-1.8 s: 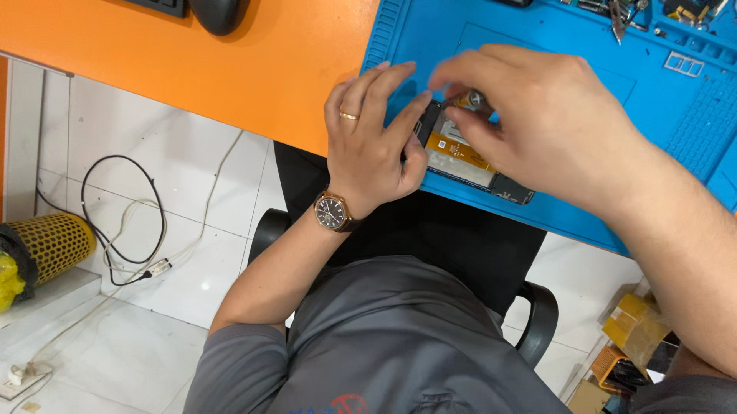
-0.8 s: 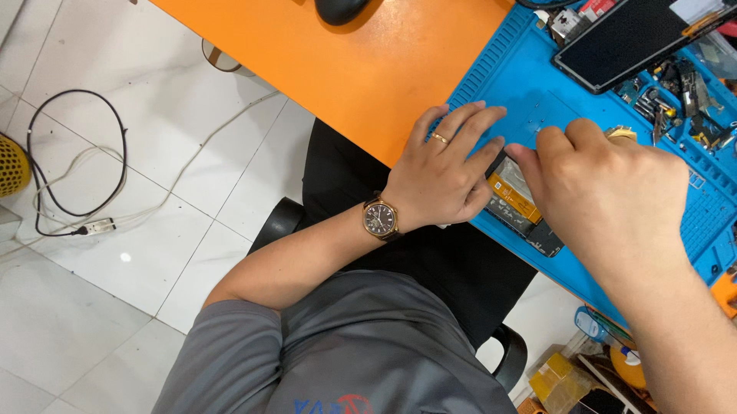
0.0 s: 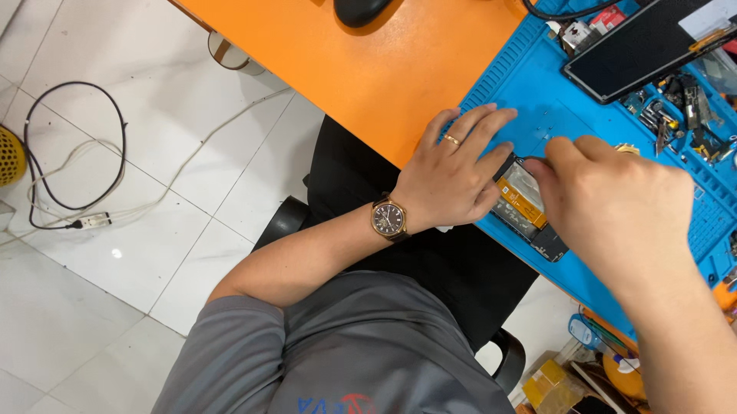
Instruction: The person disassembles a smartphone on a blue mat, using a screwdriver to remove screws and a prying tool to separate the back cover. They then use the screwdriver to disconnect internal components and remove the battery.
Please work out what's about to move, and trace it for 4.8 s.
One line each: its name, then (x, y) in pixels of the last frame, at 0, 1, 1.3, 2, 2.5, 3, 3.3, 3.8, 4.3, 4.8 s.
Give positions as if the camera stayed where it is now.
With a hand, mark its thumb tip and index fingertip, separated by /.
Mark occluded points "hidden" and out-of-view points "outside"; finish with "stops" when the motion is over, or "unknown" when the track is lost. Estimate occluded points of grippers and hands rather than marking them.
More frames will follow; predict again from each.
yellow precision screwdriver: hidden (691, 165) (695, 166) (675, 158) (634, 152) (573, 186) stops
left hand: (497, 174)/(506, 147) (498, 2)/outside unknown
right hand: (530, 162)/(565, 172) (675, 149)/(687, 151) (678, 149)/(689, 151) (662, 156)/(668, 149) (616, 149)/(619, 140) (564, 186)/(564, 171) (563, 188)/(563, 173) (554, 190)/(560, 174) (553, 184)/(562, 176) (558, 183)/(565, 176)

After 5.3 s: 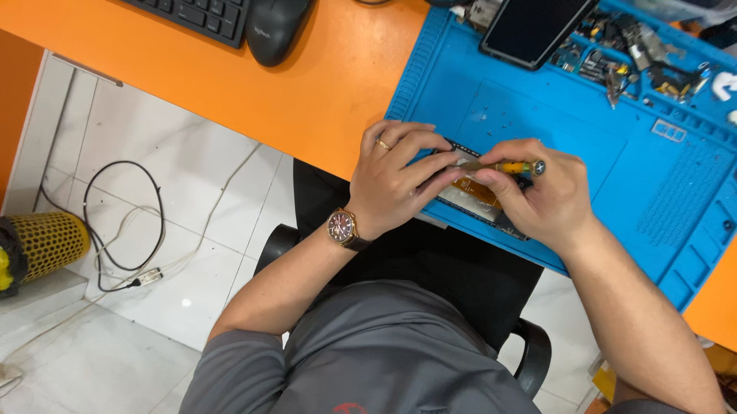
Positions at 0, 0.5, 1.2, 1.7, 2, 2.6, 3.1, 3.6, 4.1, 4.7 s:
yellow precision screwdriver: (499, 167) (695, 209) (583, 196) hidden hidden hidden hidden (658, 117) (566, 108) (531, 155)
left hand: (460, 169)/(459, 157) (468, 180)/(468, 129) (464, 171)/(464, 133) (464, 176)/(467, 151) (463, 176)/(464, 154) (458, 175)/(458, 154) stops
right hand: (481, 168)/(489, 155) (701, 204)/(682, 192) (564, 192)/(571, 185) (541, 201)/(542, 164) (518, 182)/(551, 174) (550, 189)/(549, 177) (538, 213)/(550, 199) (622, 117)/(628, 107) (548, 109)/(556, 101) (520, 156)/(522, 140)

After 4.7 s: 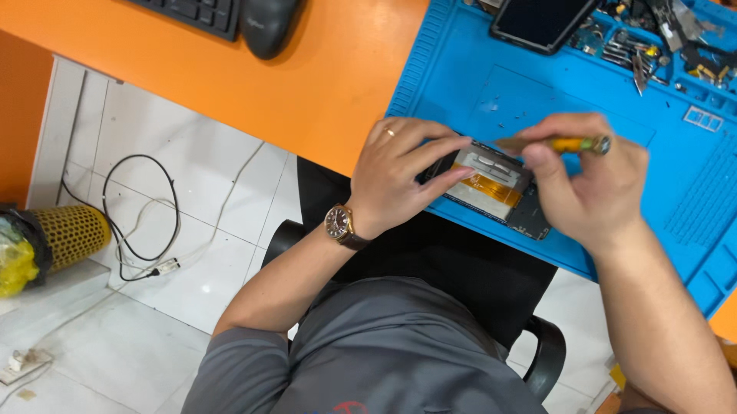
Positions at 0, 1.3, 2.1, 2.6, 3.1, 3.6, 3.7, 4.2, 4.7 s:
yellow precision screwdriver: (547, 144) (520, 162) stops
left hand: (471, 173)/(465, 141) (465, 161)/(460, 157) stops
right hand: (534, 146)/(536, 127) (504, 169)/(508, 147) (501, 174)/(504, 151) (501, 173)/(506, 150) (502, 160)/(502, 151) (499, 164)/(496, 154) (498, 166)/(495, 155) (497, 166)/(498, 155) (503, 162)/(505, 153)

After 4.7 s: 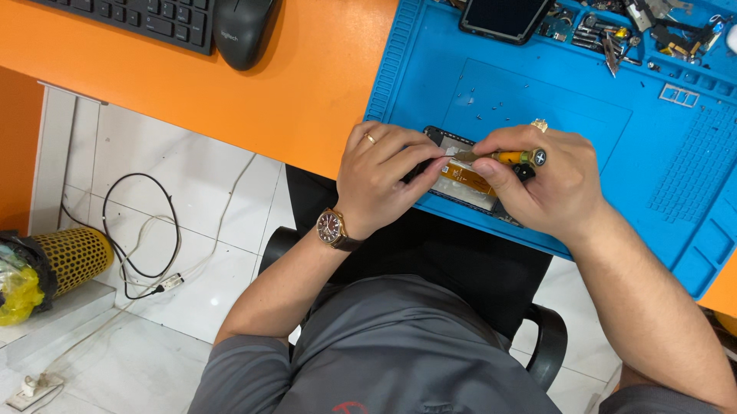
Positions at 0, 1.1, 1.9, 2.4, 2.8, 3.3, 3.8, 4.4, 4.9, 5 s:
opened black smartphone with orange flex cable: (470, 176) (470, 176) (470, 176) (489, 178) (497, 177) (491, 182) (472, 183) (465, 183) (482, 185) (487, 186)
yellow precision screwdriver: (496, 156) (491, 161) (604, 170) (640, 195) (624, 192) (604, 198) (580, 177) hidden hidden hidden
left hand: (442, 160)/(440, 154) (441, 160)/(442, 156) (455, 169)/(444, 140) (455, 159)/(451, 137) (454, 156)/(451, 133) (450, 160)/(447, 134) (444, 162)/(440, 141) (442, 170)/(436, 149) (463, 198)/(453, 155) (468, 199)/(461, 155)
right hand: (479, 154)/(480, 145) (473, 158)/(475, 149) (571, 171)/(580, 152) (634, 190)/(626, 180) (616, 186)/(610, 180) (581, 188)/(596, 184) (569, 189)/(578, 162) (567, 183)/(602, 184) (563, 174)/(605, 204) (568, 190)/(596, 189)

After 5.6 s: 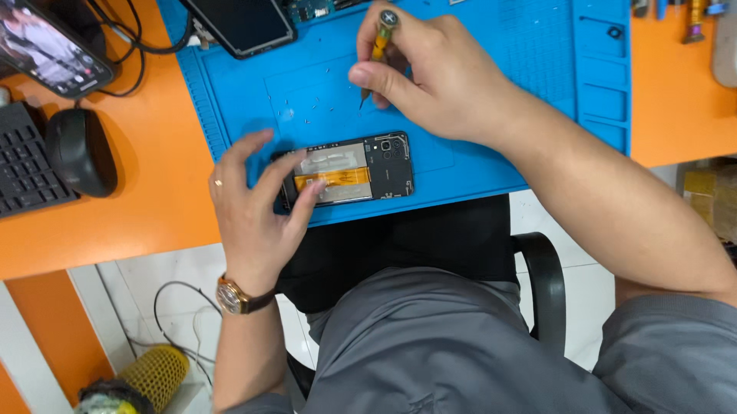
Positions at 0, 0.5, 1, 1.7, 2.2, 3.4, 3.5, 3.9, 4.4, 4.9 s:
opened black smartphone with orange flex cable: (346, 171) (342, 164) (342, 164) (333, 169) (329, 170) (335, 172) (341, 169) (345, 170) (345, 181) (352, 194)
yellow precision screwdriver: (377, 55) (420, 38) (432, 46) (465, 186) (449, 207) hidden hidden (433, 193) (571, 132) (543, 137)
left hand: (320, 178)/(301, 152) (378, 109)/(359, 91) (365, 95)/(357, 85) (327, 183)/(307, 157) (315, 183)/(301, 150) (343, 202)/(310, 151) (347, 204)/(313, 149) (353, 195)/(335, 135) (336, 183)/(320, 177) (329, 220)/(330, 201)
right hand: (350, 75)/(363, 61) (399, 59)/(392, 40) (415, 63)/(417, 34) (440, 198)/(444, 182) (428, 221)/(423, 198) (423, 186)/(448, 207) (416, 197)/(460, 212) (435, 207)/(452, 197) (546, 125)/(565, 113) (519, 127)/(514, 120)

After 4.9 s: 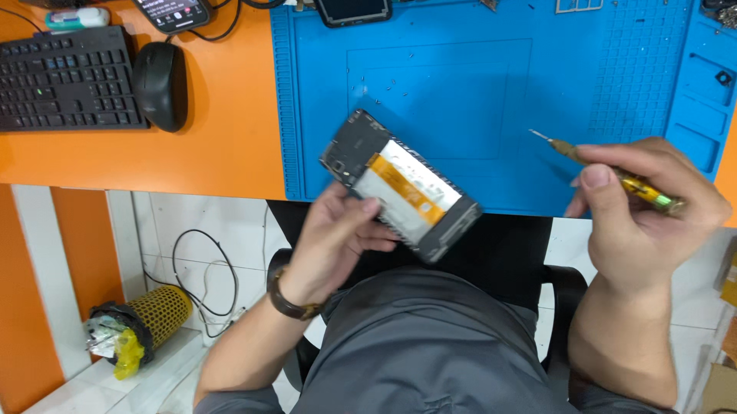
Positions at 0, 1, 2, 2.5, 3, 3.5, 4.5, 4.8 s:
opened black smartphone with orange flex cable: (400, 186) (407, 152) stops
yellow precision screwdriver: (610, 174) (472, 98) (499, 208) (508, 212) (503, 210) (491, 211) (535, 155) (518, 147)
left hand: (373, 206)/(376, 189) (363, 218)/(383, 208) (421, 222)/(423, 206) (433, 211)/(432, 201) (429, 200)/(425, 192) (426, 201)/(421, 191) (458, 199)/(448, 151) (486, 220)/(480, 153)
right hand: (588, 158)/(582, 151) (447, 104)/(453, 93) (479, 214)/(485, 197) (486, 213)/(492, 196) (477, 212)/(484, 199) (465, 214)/(474, 200) (509, 154)/(519, 141) (489, 148)/(493, 132)

